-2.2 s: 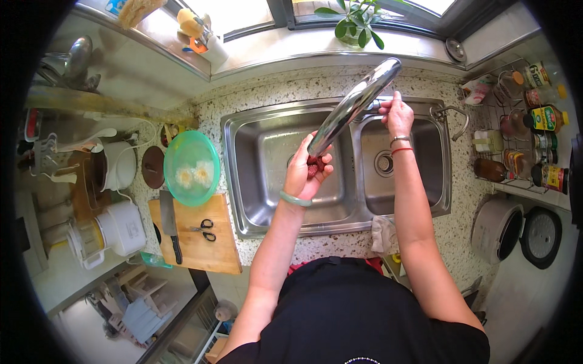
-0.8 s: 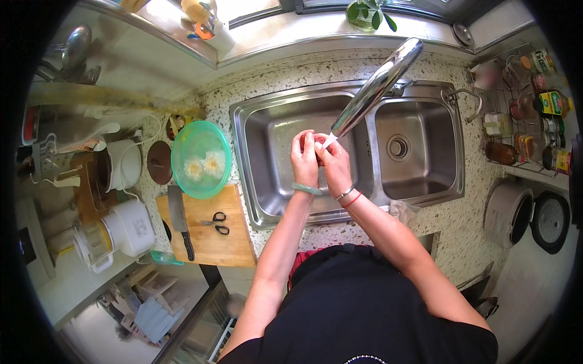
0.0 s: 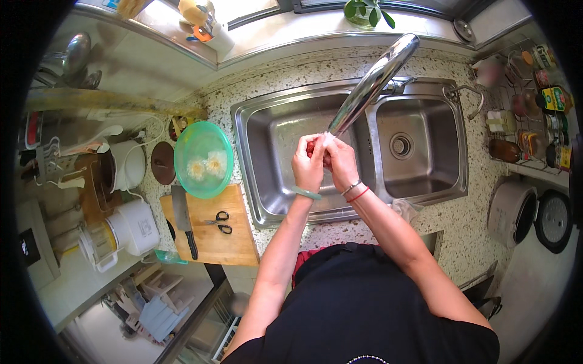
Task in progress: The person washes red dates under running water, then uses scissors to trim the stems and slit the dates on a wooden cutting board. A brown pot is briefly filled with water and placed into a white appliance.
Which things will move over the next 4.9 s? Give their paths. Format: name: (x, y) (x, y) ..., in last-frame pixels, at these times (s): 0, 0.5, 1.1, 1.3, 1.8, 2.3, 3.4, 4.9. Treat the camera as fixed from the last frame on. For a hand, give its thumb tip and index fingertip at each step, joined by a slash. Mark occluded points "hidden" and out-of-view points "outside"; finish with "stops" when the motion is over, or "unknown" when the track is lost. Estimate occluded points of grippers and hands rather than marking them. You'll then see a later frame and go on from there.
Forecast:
handful of red dates: (319, 152) (323, 156) (322, 158) (321, 157) (319, 159) (333, 163) (330, 161) (331, 156)
left hand: (320, 137)/(321, 137) (317, 137)/(324, 141) (313, 133)/(324, 139) (312, 131)/(325, 138) (306, 132)/(324, 135) (329, 139)/(331, 129) (324, 136)/(336, 141) (327, 131)/(338, 129)
right hand: (326, 137)/(319, 144) (326, 140)/(324, 149) (325, 143)/(322, 152) (324, 140)/(320, 148) (327, 136)/(319, 144) (334, 130)/(327, 144) (404, 73)/(407, 82) (401, 71)/(408, 76)

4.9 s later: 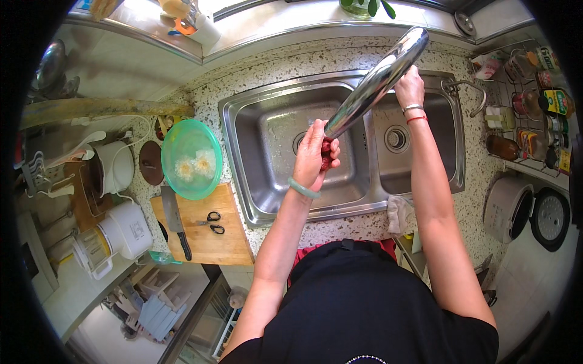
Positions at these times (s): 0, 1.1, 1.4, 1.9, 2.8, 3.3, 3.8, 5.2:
left hand: (320, 128)/(332, 125) (320, 131)/(324, 134) (305, 121)/(323, 127) (321, 130)/(323, 134) (312, 124)/(322, 135) (325, 134)/(322, 135) (316, 133)/(322, 133) (324, 134)/(326, 135)
right hand: (398, 63)/(404, 69) (330, 130)/(327, 139) (322, 136)/(323, 141) (331, 129)/(326, 143) (333, 129)/(327, 144) (331, 129)/(323, 142) (331, 130)/(327, 146) (335, 128)/(333, 150)

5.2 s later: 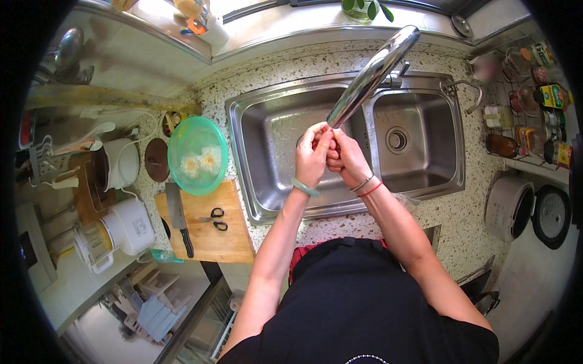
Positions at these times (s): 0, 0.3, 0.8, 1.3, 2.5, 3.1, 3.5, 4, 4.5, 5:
handful of red dates: (329, 142) (328, 143) (328, 143) (326, 141) (322, 148) (321, 151) (330, 142) (327, 146) (330, 146) (322, 149)
left hand: (326, 131)/(328, 133) (323, 126)/(324, 133) (328, 130)/(327, 132) (321, 125)/(326, 131) (308, 125)/(322, 134) (307, 116)/(331, 119) (323, 124)/(328, 127) (316, 127)/(324, 130) (328, 131)/(324, 129) (309, 120)/(322, 132)
right hand: (337, 126)/(335, 147) (334, 124)/(334, 147) (335, 126)/(333, 149) (335, 127)/(325, 147) (329, 127)/(328, 139) (322, 139)/(322, 135) (334, 126)/(332, 138) (327, 126)/(327, 140) (334, 124)/(324, 140) (329, 129)/(319, 143)

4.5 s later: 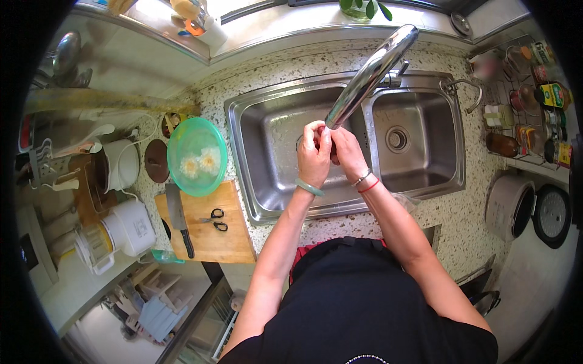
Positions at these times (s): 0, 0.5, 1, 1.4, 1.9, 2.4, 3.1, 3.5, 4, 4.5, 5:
handful of red dates: (330, 146) (322, 149) (327, 145) (327, 145) (324, 147) (327, 147) (321, 146) (327, 145) (325, 148) (327, 147) (319, 154)
left hand: (328, 131)/(324, 128) (309, 119)/(322, 132) (320, 126)/(323, 134) (315, 125)/(320, 130) (316, 132)/(315, 135) (322, 134)/(316, 131) (306, 126)/(316, 129) (319, 128)/(322, 134) (314, 128)/(321, 127) (317, 132)/(324, 135) (311, 127)/(321, 131)
right hand: (333, 124)/(324, 140) (328, 129)/(318, 143) (329, 135)/(329, 140) (329, 129)/(329, 137) (324, 129)/(325, 132) (330, 124)/(326, 137) (326, 138)/(325, 133) (328, 139)/(327, 133) (324, 133)/(324, 124) (327, 127)/(326, 128) (325, 132)/(322, 133)

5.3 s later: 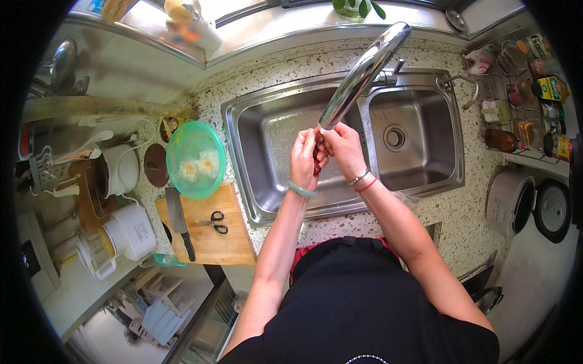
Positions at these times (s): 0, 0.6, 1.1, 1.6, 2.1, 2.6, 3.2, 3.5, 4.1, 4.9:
handful of red dates: (319, 154) (325, 147) (321, 144) (325, 145) (329, 144) (328, 145) stops
left hand: (309, 130)/(319, 135) (326, 133)/(322, 131) (315, 127)/(318, 135) (318, 125)/(325, 134) (308, 125)/(317, 123) (309, 122)/(322, 122) (324, 133)/(322, 127) (321, 129)/(323, 128) stops
right hand: (324, 125)/(321, 136) (330, 125)/(327, 135) (329, 130)/(324, 137) (328, 132)/(322, 137) (343, 120)/(339, 129) (335, 124)/(331, 134) (327, 127)/(321, 132) (329, 127)/(324, 137) stops

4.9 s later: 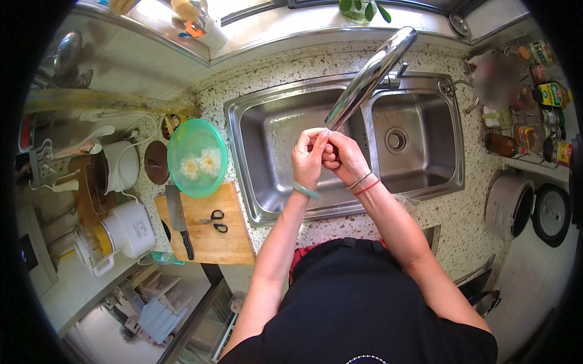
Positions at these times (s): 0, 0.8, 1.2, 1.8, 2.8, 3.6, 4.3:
left hand: (322, 133)/(325, 133) (313, 127)/(313, 134) (314, 129)/(316, 135) (314, 128)/(315, 134) (319, 130)/(318, 134) (314, 124)/(322, 132) (322, 123)/(323, 131)

